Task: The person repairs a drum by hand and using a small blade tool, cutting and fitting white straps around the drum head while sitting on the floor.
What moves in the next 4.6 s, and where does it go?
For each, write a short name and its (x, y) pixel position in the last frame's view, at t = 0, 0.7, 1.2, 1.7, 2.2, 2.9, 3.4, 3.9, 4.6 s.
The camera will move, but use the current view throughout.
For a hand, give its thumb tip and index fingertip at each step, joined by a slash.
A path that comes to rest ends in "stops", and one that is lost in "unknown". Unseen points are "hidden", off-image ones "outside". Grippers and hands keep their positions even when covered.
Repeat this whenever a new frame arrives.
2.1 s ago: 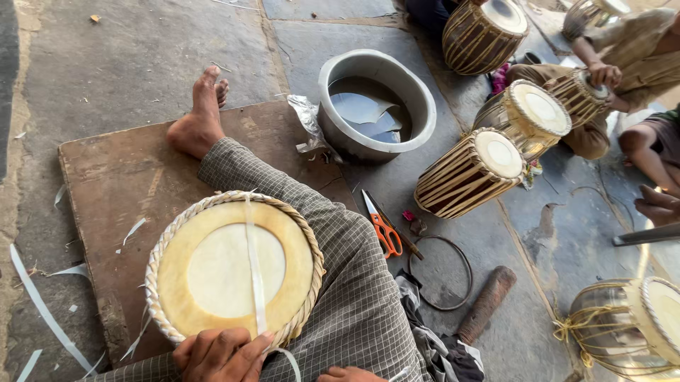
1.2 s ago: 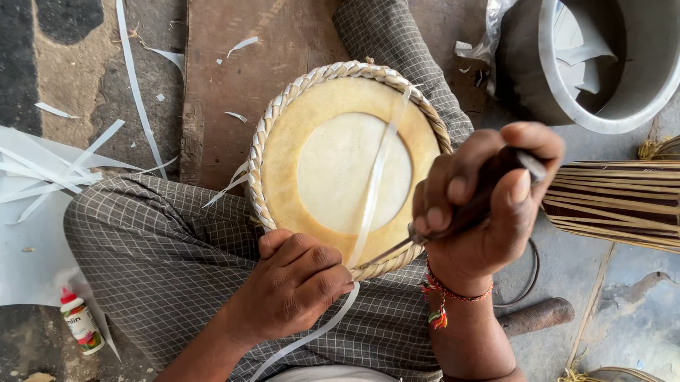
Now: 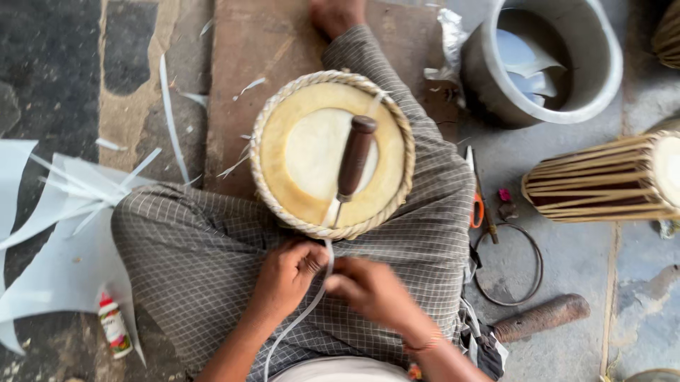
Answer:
white plastic strap: (327, 265) (297, 244) (318, 253) (317, 252) (306, 256) (303, 264) (313, 265) (313, 254) (302, 244)
left hand: (328, 255)/(319, 254) (277, 247)/(283, 250) unknown
right hand: (331, 279)/(333, 275) (373, 289)/(370, 287) (331, 295)/(318, 282) (322, 276)/(322, 269) (314, 303)/(304, 295) (284, 335)/(290, 325) (321, 289)/(330, 282) (342, 266)/(344, 249) (356, 250)/(358, 239)

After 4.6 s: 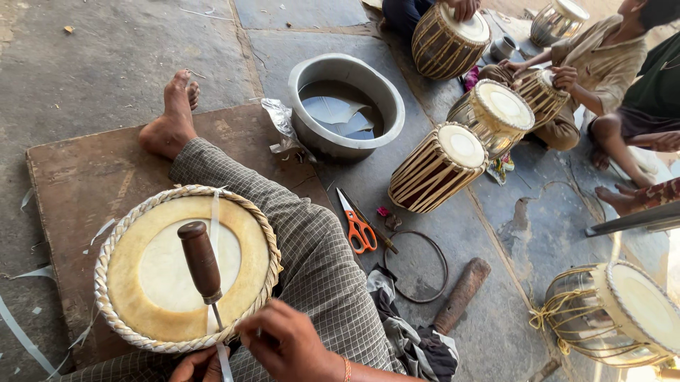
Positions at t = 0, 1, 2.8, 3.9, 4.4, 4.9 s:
wooden-handled awl: (202, 268) (192, 278) outside hidden hidden (315, 254)
white plastic strap: (222, 355) (225, 227) (221, 269) (233, 276) (222, 245) (230, 267)
left hand: (222, 349)/(220, 349) (238, 335)/(241, 327) (241, 340)/(230, 326) (249, 330)/(245, 311) (251, 329)/(242, 304) (259, 347)/(243, 333)
right hand: (246, 338)/(242, 326) (178, 252)/(157, 245) (251, 218)/(247, 226) (245, 278)/(262, 275) outside/(291, 376) (287, 290)/(311, 209)

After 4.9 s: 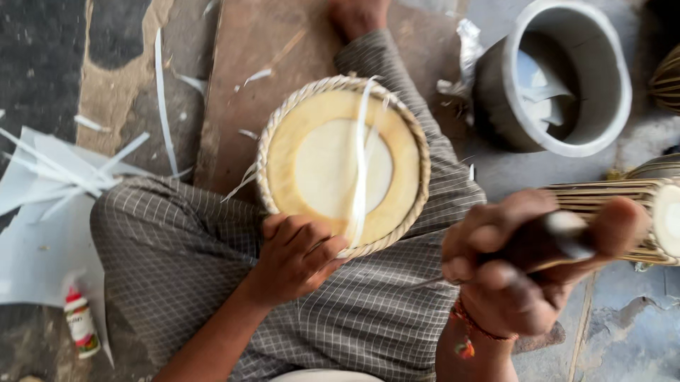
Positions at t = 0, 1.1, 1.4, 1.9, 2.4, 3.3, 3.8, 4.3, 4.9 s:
wooden-handled awl: (526, 249) (424, 300) (371, 289) (407, 315) (387, 311) (354, 300) (341, 280) hidden hidden
white plastic strap: (359, 175) (369, 169) (360, 178) (373, 165) (362, 170) (350, 160) (298, 171) (346, 176) (349, 185)
left hand: (343, 261)/(343, 245) (345, 258)/(348, 243) (342, 257)/(341, 246) (350, 258)/(352, 247) (347, 251)/(343, 247) (341, 190)/(326, 181) (315, 189)/(312, 175) (339, 259)/(346, 252) (331, 266)/(335, 252)
right hand: (493, 276)/(616, 215) (444, 332)/(448, 321) (426, 321)/(417, 305) (410, 349)/(409, 308) (389, 334)/(399, 291) (367, 302)/(343, 281) (350, 284)/(351, 239) (355, 271)/(343, 281) (363, 294)/(363, 274)

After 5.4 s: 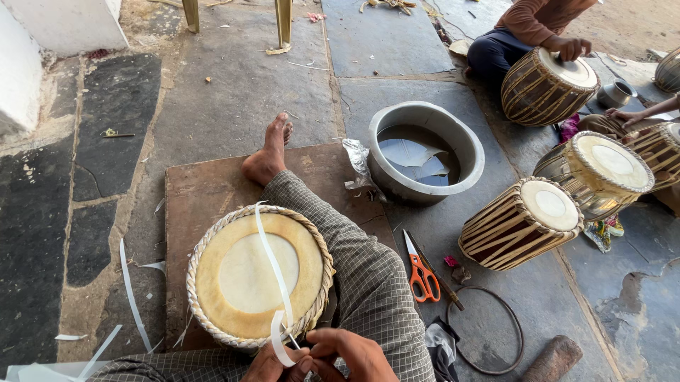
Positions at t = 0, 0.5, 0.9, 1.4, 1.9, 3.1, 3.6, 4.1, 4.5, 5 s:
wooden-handled awl: hidden hidden hidden (319, 372) (287, 357) outside outside outside outside (291, 357)
white plastic strap: (279, 281) (280, 285) (284, 284) (278, 273) (268, 277) (255, 261) (256, 264) (257, 263) (257, 262) (269, 274)
left hand: (307, 359)/(302, 351) (315, 359)/(309, 355) (317, 359)/(311, 353) (281, 334)/(277, 331) (273, 334)/(265, 330) (253, 324)/(245, 324) (252, 324)/(244, 323) (253, 324)/(245, 324) (256, 323)/(247, 323) (275, 335)/(265, 336)
right hand: (313, 361)/(313, 334) (320, 360)/(323, 361) (319, 358)/(328, 360) (327, 341)/(338, 335) (266, 144)/(280, 114) outside/(293, 369) outside/(293, 371) outside/(294, 369) outside/(294, 369) (313, 370)/(283, 361)

